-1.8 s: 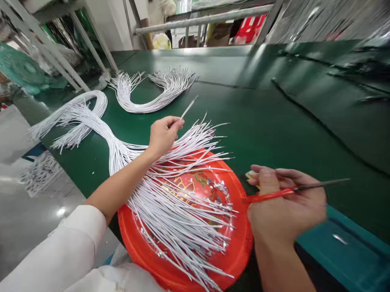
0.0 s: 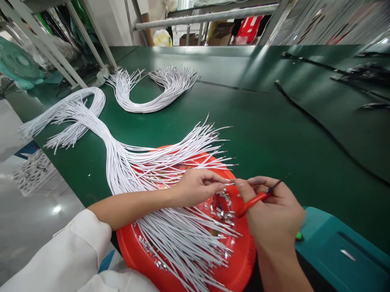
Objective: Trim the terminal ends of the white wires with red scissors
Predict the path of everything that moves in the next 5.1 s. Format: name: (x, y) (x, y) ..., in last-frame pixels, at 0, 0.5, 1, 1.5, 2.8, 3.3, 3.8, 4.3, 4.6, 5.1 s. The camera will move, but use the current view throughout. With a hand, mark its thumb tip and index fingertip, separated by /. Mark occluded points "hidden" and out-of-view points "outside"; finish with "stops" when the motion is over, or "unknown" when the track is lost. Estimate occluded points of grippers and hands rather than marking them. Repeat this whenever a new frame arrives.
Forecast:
red-handled scissors: (262, 196) (259, 197) (258, 195) (254, 196) (226, 196) (226, 198) (243, 196) (230, 193) (236, 196) (248, 194)
white wire: (224, 183) (222, 183) (223, 183) (221, 182) (220, 179) (219, 178) (219, 178) (215, 183) (221, 190) (227, 188)
left hand: (225, 186)/(229, 184) (218, 183)/(227, 184) (223, 185)/(224, 184) (222, 187)/(225, 188) (221, 181)/(224, 183) (217, 180)/(222, 182) (218, 180)/(220, 181) (211, 187)/(216, 191) (214, 191)/(222, 196) (222, 186)/(229, 190)
right hand: (236, 179)/(247, 182) (233, 182)/(242, 184) (233, 179)/(243, 182) (231, 180)/(240, 183) (214, 190)/(216, 192) (211, 191)/(211, 192) (230, 183)/(232, 175) (224, 194)/(220, 186) (223, 193)/(227, 194) (228, 188)/(233, 183)

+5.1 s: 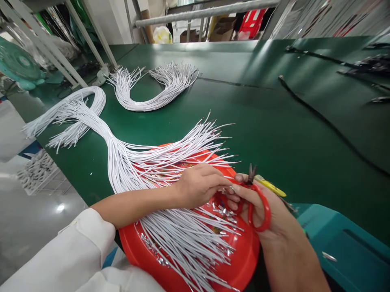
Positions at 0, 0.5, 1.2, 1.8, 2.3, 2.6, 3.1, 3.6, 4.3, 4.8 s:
red-handled scissors: (251, 191) (248, 190) (235, 187) (231, 186) (246, 191) (267, 193) (306, 200) (351, 212) (273, 192) (255, 193)
white wire: (229, 186) (221, 176) (220, 171) (221, 172) (222, 172) (225, 181) (193, 146) hidden hidden hidden
white wire: hidden hidden hidden hidden hidden hidden hidden (229, 201) (231, 184) (225, 182)
left hand: (224, 183)/(232, 187) (218, 174)/(221, 176) (224, 173)/(223, 173) (228, 176)/(224, 179) (223, 175)/(225, 177) (224, 184)/(225, 179) (195, 148)/(194, 145) (231, 210)/(227, 206) (232, 186)/(234, 187) (228, 185)/(229, 187)
right hand: (231, 185)/(236, 180) (223, 182)/(237, 178) (223, 181)/(228, 176) (228, 187)/(228, 174) (227, 177)/(234, 171) (240, 174)/(255, 175) (279, 174)/(300, 179) (309, 178)/(338, 183) (244, 175)/(254, 175) (234, 179)/(242, 180)

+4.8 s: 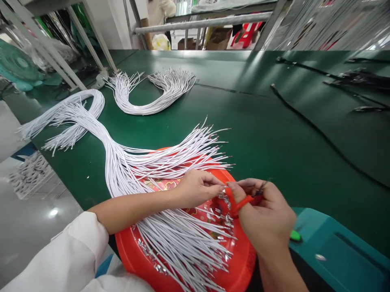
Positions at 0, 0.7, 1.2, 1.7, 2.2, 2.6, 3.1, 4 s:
red-handled scissors: (251, 197) (228, 196) (226, 196) (226, 196) (244, 197) (229, 194) (255, 199) (243, 194)
white wire: (222, 187) (221, 177) (222, 180) (221, 179) (219, 181) (215, 184) (229, 196) (218, 170)
left hand: (225, 189)/(226, 192) (224, 181)/(225, 179) (224, 184)/(225, 183) (219, 181)/(224, 182) (217, 182)/(221, 184) (209, 188)/(216, 192) (222, 192)/(233, 200) (218, 173)/(220, 171)
right hand: (231, 183)/(239, 184) (214, 190)/(217, 193) (213, 191)/(218, 195) (210, 193)/(212, 192) (228, 185)/(229, 177) (225, 195)/(219, 186) (227, 194)/(238, 191) (224, 179)/(232, 179)

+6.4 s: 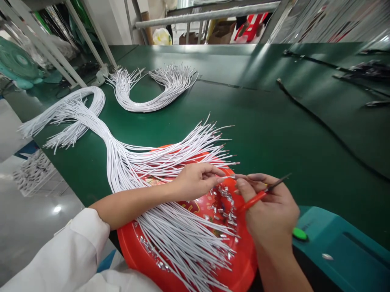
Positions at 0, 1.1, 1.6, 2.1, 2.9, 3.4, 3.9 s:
red-handled scissors: (263, 194) (257, 191) (234, 194) (227, 195) (227, 197) (250, 194) (231, 193)
white wire: (225, 177) (226, 180) (222, 173) (222, 176) (221, 178) (221, 180) (217, 183)
left hand: (222, 179)/(225, 177) (222, 182)/(224, 181) (218, 174)/(223, 174) (219, 178)/(225, 179) (217, 178)/(224, 180) (217, 179)/(222, 182) (209, 190)/(211, 191)
right hand: (237, 177)/(247, 177) (230, 179)/(249, 182) (215, 187)/(225, 188) (211, 190)/(217, 192) (208, 191)/(209, 188) (230, 181)/(237, 176) (225, 194)/(223, 188)

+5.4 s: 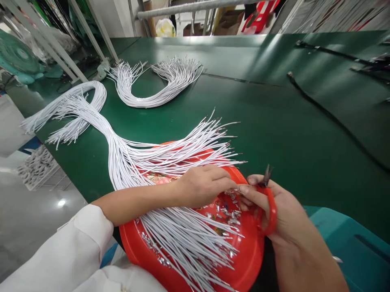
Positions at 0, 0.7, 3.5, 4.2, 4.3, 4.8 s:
red-handled scissors: (266, 193) (256, 191) hidden (254, 191) (256, 190) (245, 187)
white wire: (236, 188) (225, 169) hidden hidden hidden hidden
white wire: hidden hidden (217, 166) (224, 177) (223, 178) (219, 176)
left hand: (226, 185)/(234, 189) (223, 170)/(227, 170) (217, 165)/(218, 164) (221, 180)/(227, 178) (219, 178)/(225, 182) (216, 177)/(219, 181)
right hand: (237, 186)/(251, 185) (232, 177)/(242, 179) unknown

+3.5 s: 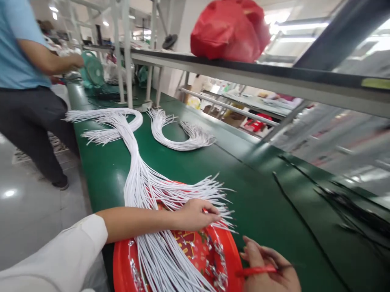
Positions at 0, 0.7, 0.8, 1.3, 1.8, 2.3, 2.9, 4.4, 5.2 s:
red-handled scissors: hidden (247, 253) (249, 253) (241, 247) (222, 247) (218, 245) (218, 247) (233, 253) (232, 252)
white wire: (219, 219) (224, 231) (223, 231) (220, 228) (220, 226) (219, 227) (219, 229) stops
left hand: (220, 217)/(220, 218) (221, 233)/(224, 234) (220, 231)/(222, 237) (217, 228)/(218, 234) (219, 226)/(221, 229) (219, 229)/(220, 233) (216, 229)/(221, 233) (215, 231)/(215, 239) (213, 230)/(215, 235)

